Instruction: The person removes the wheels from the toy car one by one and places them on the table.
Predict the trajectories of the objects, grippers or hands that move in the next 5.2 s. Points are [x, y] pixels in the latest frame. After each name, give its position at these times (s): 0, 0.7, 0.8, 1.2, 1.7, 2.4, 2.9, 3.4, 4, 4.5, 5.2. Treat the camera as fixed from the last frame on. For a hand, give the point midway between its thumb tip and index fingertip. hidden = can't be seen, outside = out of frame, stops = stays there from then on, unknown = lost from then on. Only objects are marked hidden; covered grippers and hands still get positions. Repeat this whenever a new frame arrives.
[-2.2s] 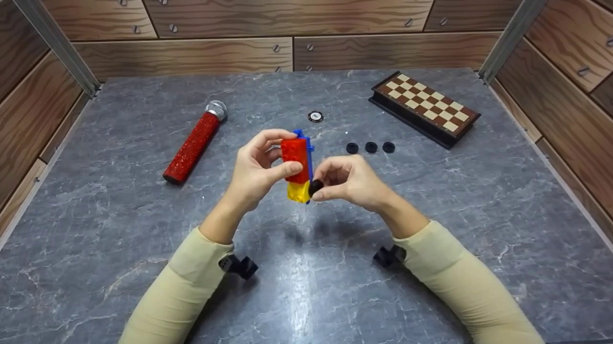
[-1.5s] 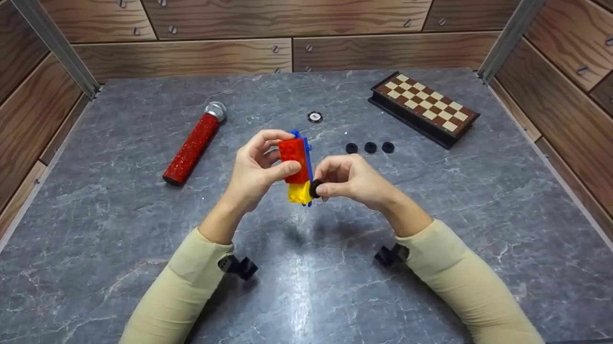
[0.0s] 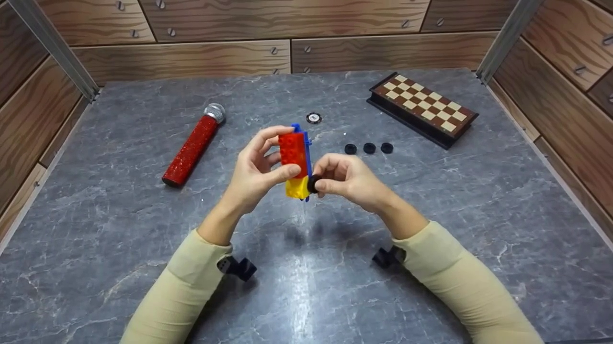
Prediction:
red, yellow and blue toy block car: [296, 164] [297, 161] [297, 161] [297, 161] [295, 158] [293, 156] [293, 159] [290, 156] [289, 154] stops
small black toy wheel: [314, 183] [315, 181] [315, 181] [314, 180] [313, 178] [311, 176] [313, 180] [313, 175] [313, 170] [313, 162] [313, 163]
left hand: [305, 154] [307, 156] [307, 156] [308, 155] [306, 155] [304, 153] [303, 152] [301, 149] [297, 147] stops
right hand: [322, 187] [323, 185] [322, 185] [322, 184] [321, 183] [318, 181] [320, 183] [318, 184] [321, 176] [322, 172] [321, 168]

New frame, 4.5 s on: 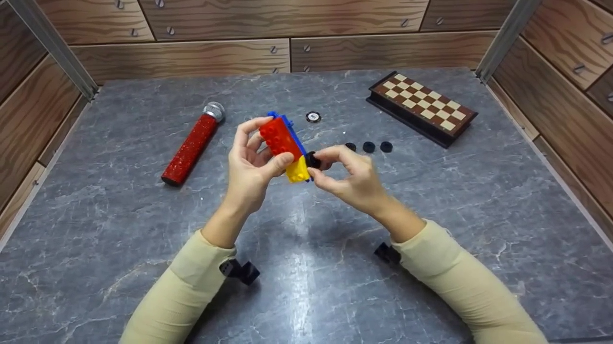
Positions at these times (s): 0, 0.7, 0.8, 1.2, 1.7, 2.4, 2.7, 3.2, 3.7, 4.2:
red, yellow and blue toy block car: [285, 148] [288, 149] [288, 149] [288, 151] [292, 154] [297, 162] [299, 165] [300, 168] [299, 167] [297, 160]
small black toy wheel: [312, 161] [313, 162] [313, 163] [315, 166] [316, 169] [319, 179] [320, 182] [320, 187] [319, 184] [320, 181]
left hand: [291, 142] [292, 145] [293, 146] [295, 147] [299, 150] [303, 157] [306, 159] [309, 162] [309, 160] [306, 156]
right hand: [321, 171] [320, 166] [320, 167] [317, 172] [321, 176] [325, 186] stops

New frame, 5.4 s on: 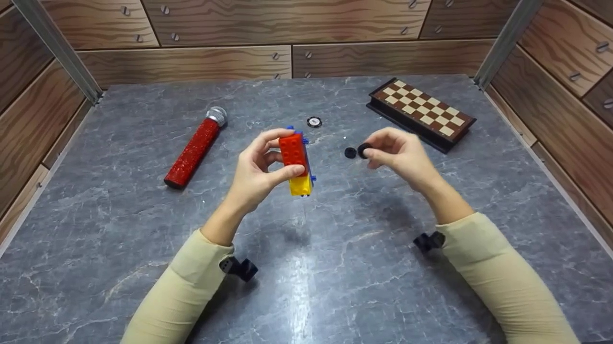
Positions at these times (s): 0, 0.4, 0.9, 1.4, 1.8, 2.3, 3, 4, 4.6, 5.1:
red, yellow and blue toy block car: [297, 162] [297, 164] [298, 165] [299, 166] [299, 166] [299, 167] [301, 169] [303, 169] stops
small black toy wheel: [364, 150] [391, 138] [402, 135] [406, 140] [403, 149] [405, 151] [405, 152] hidden [406, 152] [406, 152]
right hand: [372, 155] [398, 143] [408, 138] [411, 144] [409, 151] [413, 154] [410, 151] [365, 158] [339, 158] [327, 159]

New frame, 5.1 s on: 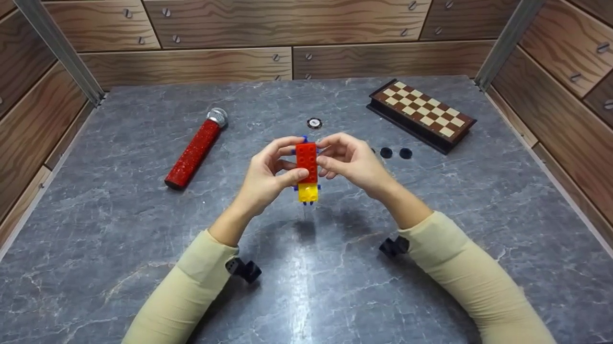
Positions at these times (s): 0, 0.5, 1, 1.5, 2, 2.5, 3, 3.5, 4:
red, yellow and blue toy block car: [306, 171] [305, 172] [303, 173] [301, 177] [300, 181] [301, 185] [302, 190] [300, 189] [299, 185]
left hand: [315, 161] [313, 161] [309, 163] [308, 167] [307, 172] [307, 175] [301, 174] [295, 168] [290, 167]
right hand: [326, 159] [322, 160] [319, 164] [316, 169] [317, 172] [316, 174] [320, 182] [325, 196] [327, 189]

